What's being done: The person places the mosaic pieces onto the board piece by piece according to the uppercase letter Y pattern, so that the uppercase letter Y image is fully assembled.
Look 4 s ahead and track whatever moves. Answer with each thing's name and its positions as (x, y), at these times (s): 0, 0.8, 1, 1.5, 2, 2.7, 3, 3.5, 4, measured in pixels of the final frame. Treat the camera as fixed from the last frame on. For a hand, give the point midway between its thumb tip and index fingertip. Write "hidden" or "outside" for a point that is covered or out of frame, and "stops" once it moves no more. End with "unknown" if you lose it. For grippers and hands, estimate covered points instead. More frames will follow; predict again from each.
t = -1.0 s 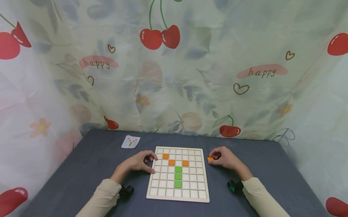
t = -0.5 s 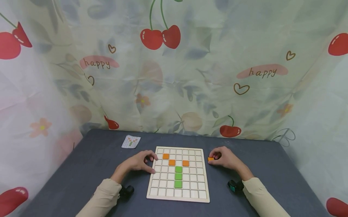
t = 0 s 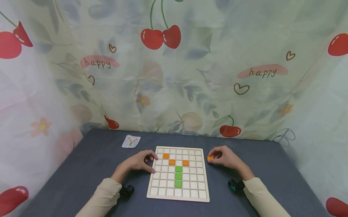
orange square mosaic tile: (210, 158) (205, 157) (203, 158) (198, 157) (195, 157) (192, 156) stops
right hand: (207, 157) (202, 157) (200, 157) (196, 156) (193, 156) (190, 154) stops

